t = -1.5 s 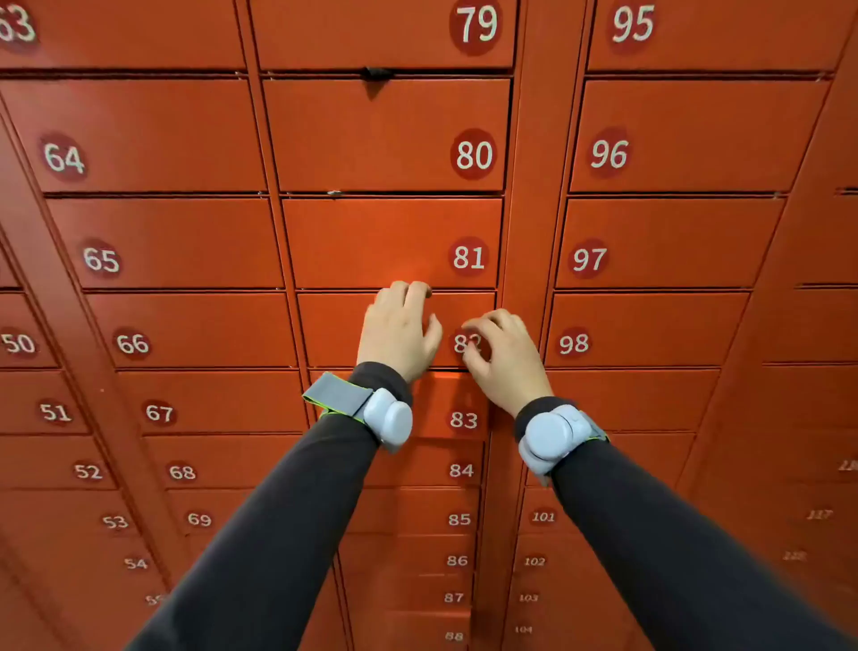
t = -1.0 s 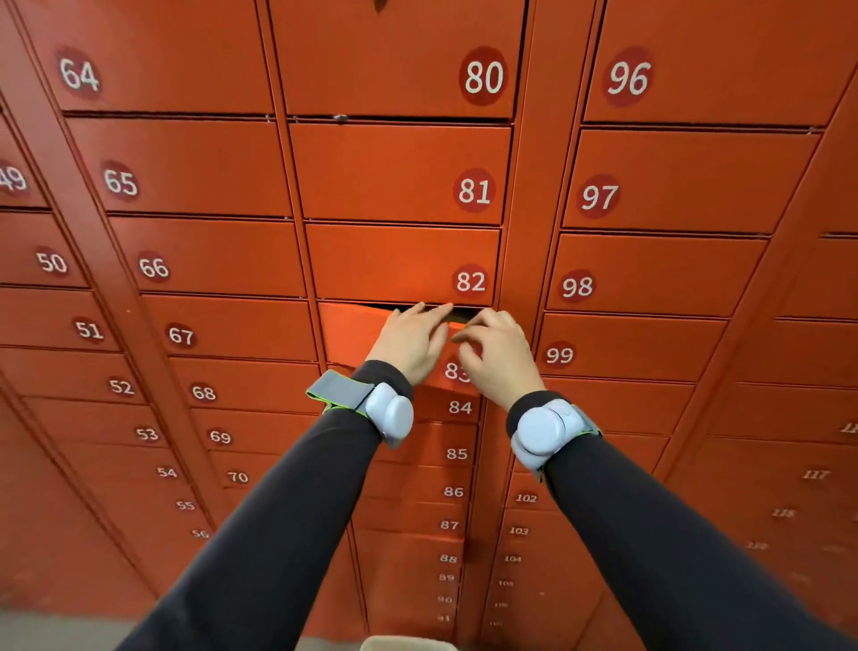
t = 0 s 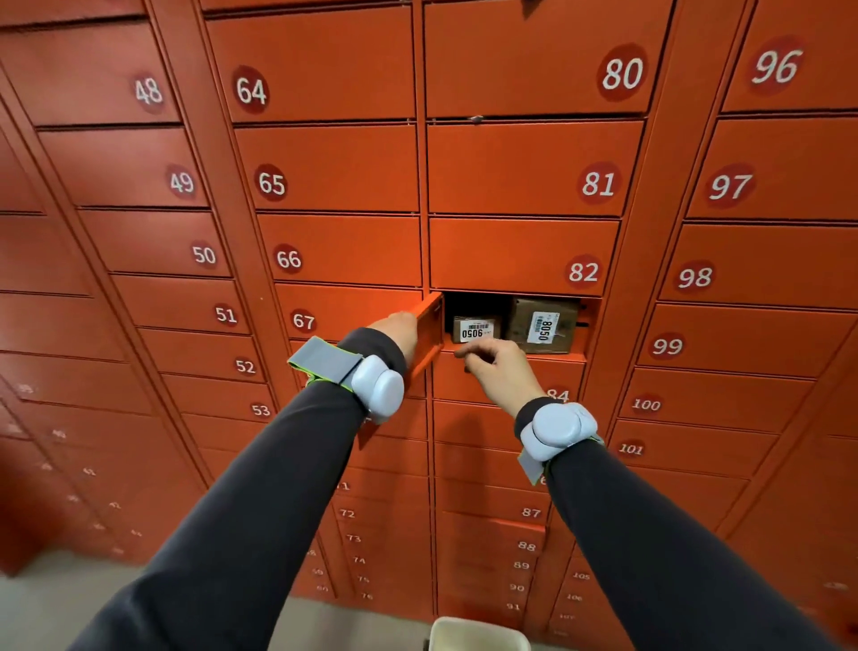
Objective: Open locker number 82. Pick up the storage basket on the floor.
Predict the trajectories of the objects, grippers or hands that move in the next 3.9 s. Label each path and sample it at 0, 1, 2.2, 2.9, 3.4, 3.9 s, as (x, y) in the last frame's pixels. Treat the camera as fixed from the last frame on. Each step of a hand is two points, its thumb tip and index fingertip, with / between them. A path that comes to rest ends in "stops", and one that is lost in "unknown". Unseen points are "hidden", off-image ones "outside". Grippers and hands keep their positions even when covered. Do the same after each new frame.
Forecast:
orange locker door 83: (413, 352) (362, 365) stops
cream plastic storage basket: (480, 638) (480, 638) outside outside outside (503, 630)
left hand: (398, 344)/(405, 330) (502, 419)/(501, 414) (454, 648)/(444, 648) outside outside (445, 611)/(431, 601)
right hand: (469, 357)/(451, 356) (521, 438)/(508, 434) outside outside outside outside

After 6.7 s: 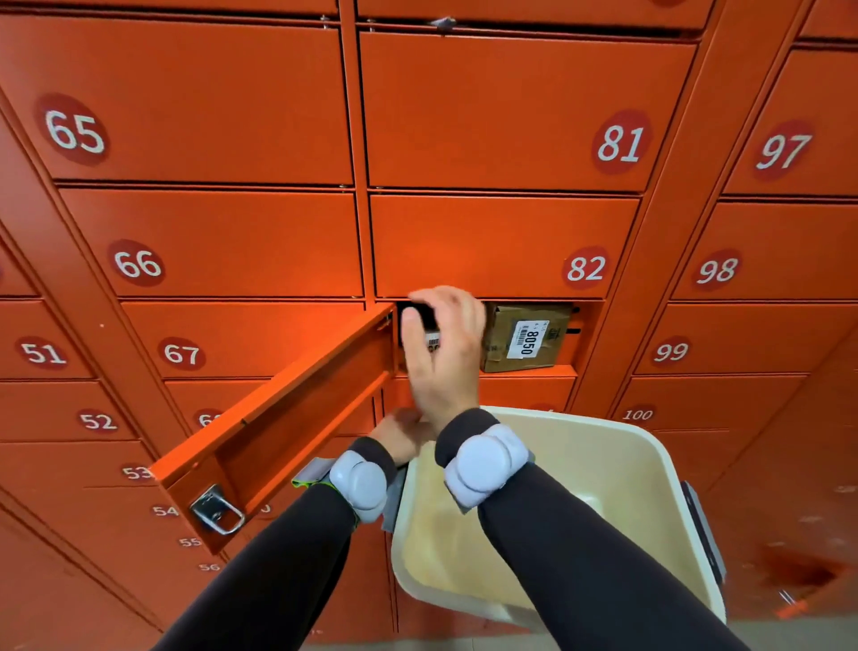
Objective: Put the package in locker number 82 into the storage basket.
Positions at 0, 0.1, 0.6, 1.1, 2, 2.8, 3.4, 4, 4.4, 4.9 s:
cream plastic storage basket: (570, 503) (576, 496) (555, 503) (554, 503) (545, 516) (580, 545) (555, 547) (523, 539) (549, 554) (536, 540)
large cardboard box labeled 8050: (526, 337) (526, 337) (524, 331) (509, 332) (526, 362) (516, 420) (487, 476) (467, 603) stops
left hand: (439, 425)/(432, 428) (441, 426)/(428, 434) (442, 419)/(439, 425) (440, 419)/(436, 429) (449, 436)/(440, 444) (460, 450)/(449, 460) (434, 456)/(443, 461) (423, 464)/(429, 463) (446, 469)/(448, 463) (427, 467)/(438, 454)
right hand: (407, 310)/(405, 301) (486, 306)/(500, 302) (480, 309)/(559, 303) (475, 326)/(554, 313) (482, 380)/(578, 344) (487, 486)/(575, 444) (524, 439)/(514, 426) (527, 441)/(492, 485) (465, 493)/(471, 517) (456, 378)/(458, 365)

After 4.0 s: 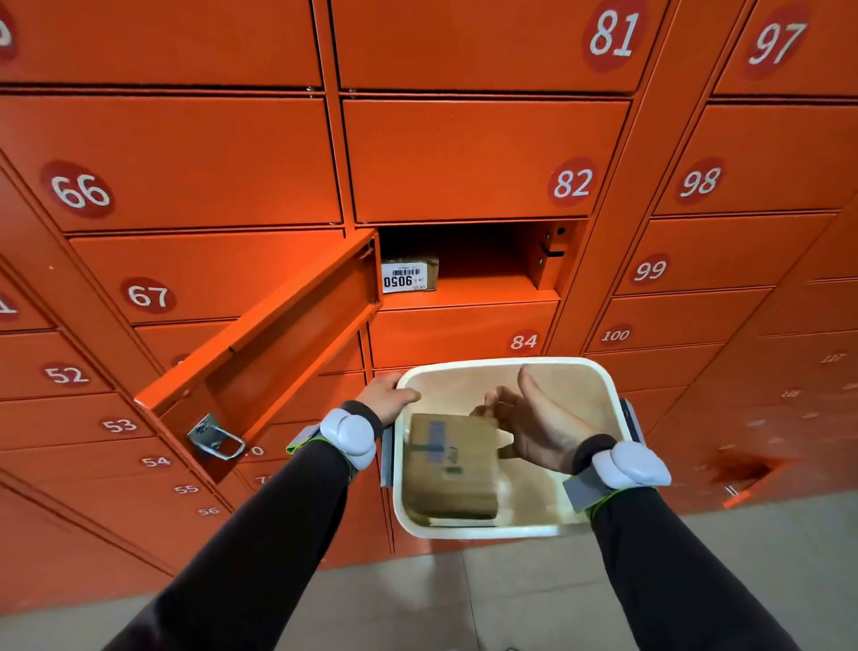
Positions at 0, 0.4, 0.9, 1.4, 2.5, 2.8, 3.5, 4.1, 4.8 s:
orange locker door 83: (265, 349) (265, 349) (265, 349) (265, 349) (265, 349) (265, 349) (265, 349) (265, 349) (253, 376)
cream plastic storage basket: (512, 454) (537, 464) (525, 453) (510, 441) (518, 437) (513, 440) (511, 438) (495, 452) (499, 477)
small cardboard box labeled 9050: (409, 275) (409, 275) (409, 275) (404, 272) (447, 292) (460, 345) (435, 398) (490, 436) (490, 436)
left hand: (414, 395)/(419, 394) (437, 397)/(439, 392) (418, 396)/(429, 384) (397, 387)/(403, 380) (409, 381)/(413, 374) (405, 386)/(408, 381) (397, 381)/(407, 373) (391, 394)/(399, 382) unknown
right hand: (516, 362)/(483, 406) (457, 415)/(464, 438) (444, 305)/(445, 293) (413, 268)/(415, 248) (452, 307)/(496, 273) (466, 363)/(466, 337) (468, 382)/(465, 384) (433, 366)/(443, 382) (217, 315)/(207, 319)

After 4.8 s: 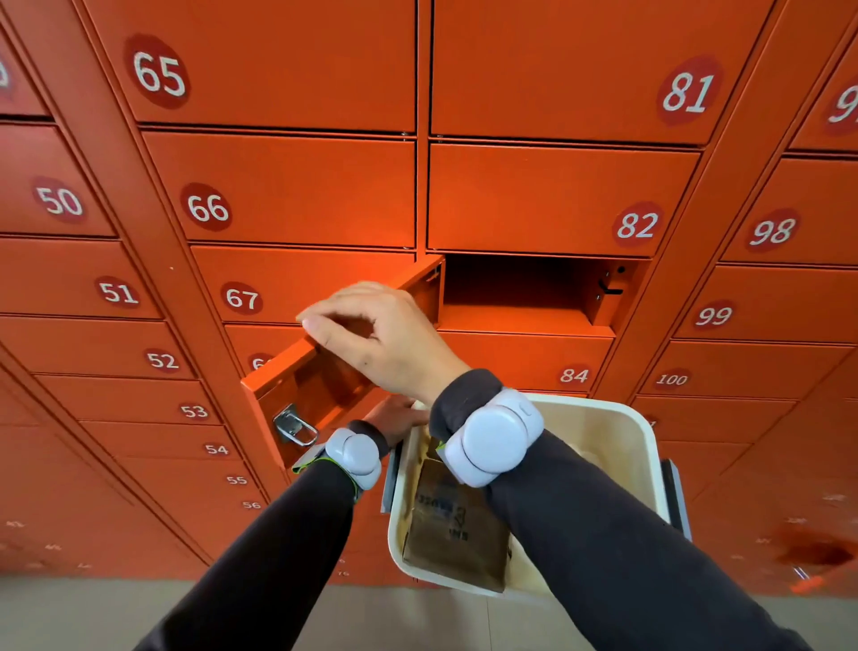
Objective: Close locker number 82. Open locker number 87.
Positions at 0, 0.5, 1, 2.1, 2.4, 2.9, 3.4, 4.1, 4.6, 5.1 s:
orange locker door 83: (328, 376) (460, 389) (526, 349) (528, 299) (527, 298) (526, 297) (526, 297) hidden hidden hidden
cream plastic storage basket: (540, 508) (542, 527) (582, 538) (575, 496) (571, 511) (584, 528) (619, 557) outside (531, 637) (506, 611)
right hand: (311, 318)/(302, 321) (436, 330)/(444, 362) (582, 355)/(567, 322) (619, 296)/(636, 292) (621, 324)/(631, 315) (616, 332)/(608, 335) (612, 411)/(599, 408) (557, 517)/(549, 517) (526, 534)/(528, 520) (528, 519)/(539, 506)

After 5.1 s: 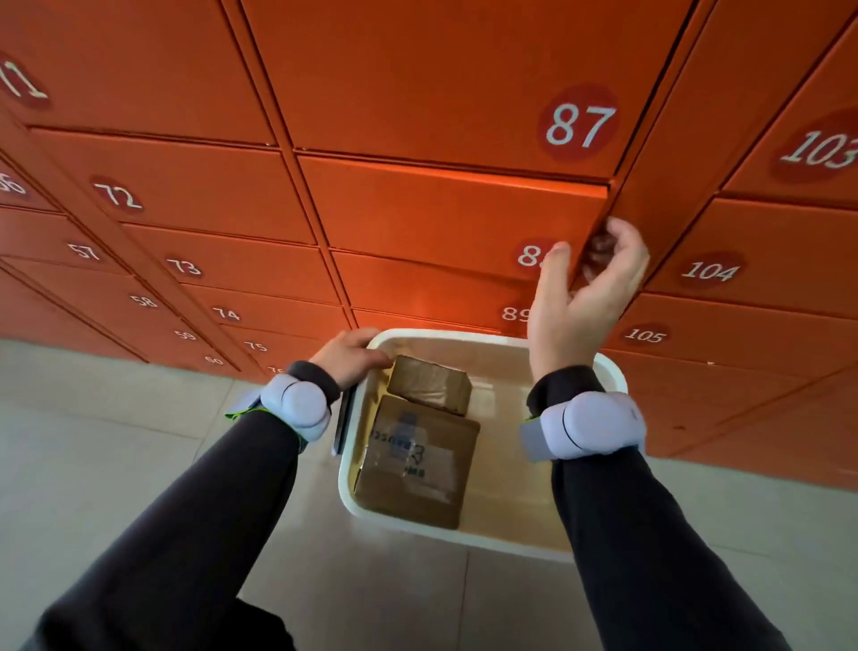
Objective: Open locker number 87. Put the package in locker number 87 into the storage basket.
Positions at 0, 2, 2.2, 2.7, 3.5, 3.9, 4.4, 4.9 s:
cream plastic storage basket: (485, 443) (463, 468) (461, 462) (456, 444) (451, 449) (460, 460) (432, 464) (420, 488)
orange locker door 88: (449, 219) (209, 281) stops
cardboard box labeled 2687: hidden (487, 228) (487, 228) (478, 219) (467, 214) (475, 232) (454, 344) (426, 411)
left hand: (389, 359)/(397, 352) (371, 355)/(373, 360) (368, 346)/(373, 347) (353, 336)/(359, 339) (350, 342)/(356, 348) (362, 351)/(367, 357) (348, 368)/(352, 371) (351, 416)/(349, 419)
right hand: (564, 245)/(601, 222) (349, 289)/(351, 227) (485, 248)/(531, 197) (475, 232)/(513, 171) (429, 219)/(504, 194) (437, 245)/(498, 201) (450, 385)/(493, 334) (434, 442)/(470, 380)

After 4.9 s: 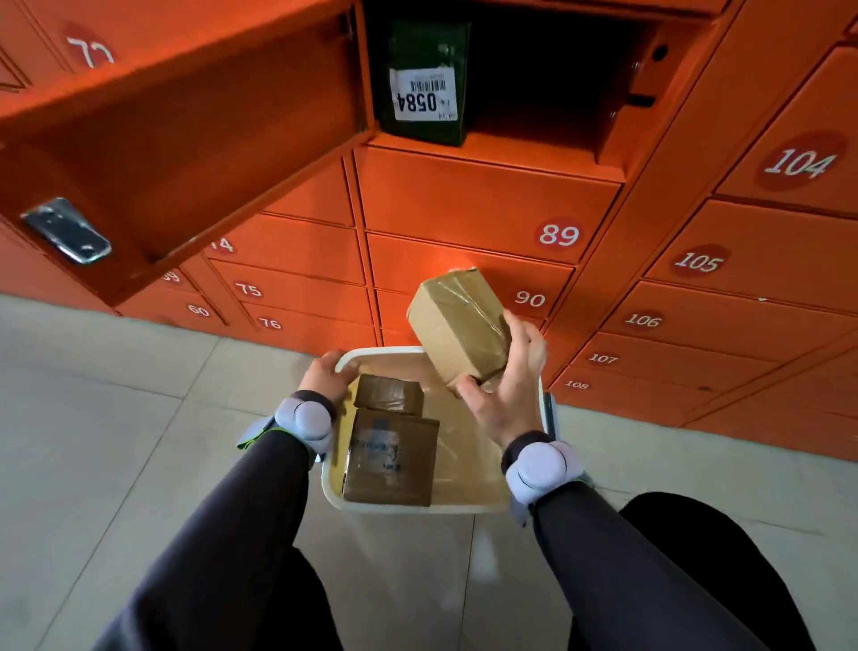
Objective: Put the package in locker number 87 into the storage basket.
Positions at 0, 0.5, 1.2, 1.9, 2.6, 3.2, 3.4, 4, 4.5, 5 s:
cream plastic storage basket: (437, 432) (444, 461) (443, 473) stops
cardboard box labeled 2687: (461, 329) (461, 370) (469, 399) (455, 483) (451, 508) stops
green package labeled 0584: (425, 83) (425, 83) (425, 83) (425, 83) (425, 83) (425, 83) (425, 83) (431, 73) (473, 97) (477, 122)
left hand: (359, 357)/(355, 362) (379, 395)/(372, 391) (441, 457)/(426, 407) (425, 449)/(445, 433) (438, 458)/(446, 441) (444, 300)/(454, 283) (414, 156)/(411, 124) (432, 99)/(404, 2) (422, 109)/(398, 59) (430, 8)/(398, 41)
right hand: (460, 376)/(502, 309) (466, 411)/(499, 352) (477, 435)/(483, 411) (466, 437)/(464, 448) (454, 488)/(444, 466) (498, 349)/(471, 338) (519, 220)/(493, 199) (526, 137)/(551, 72) (525, 143)/(558, 84) (569, 83)/(534, 81)

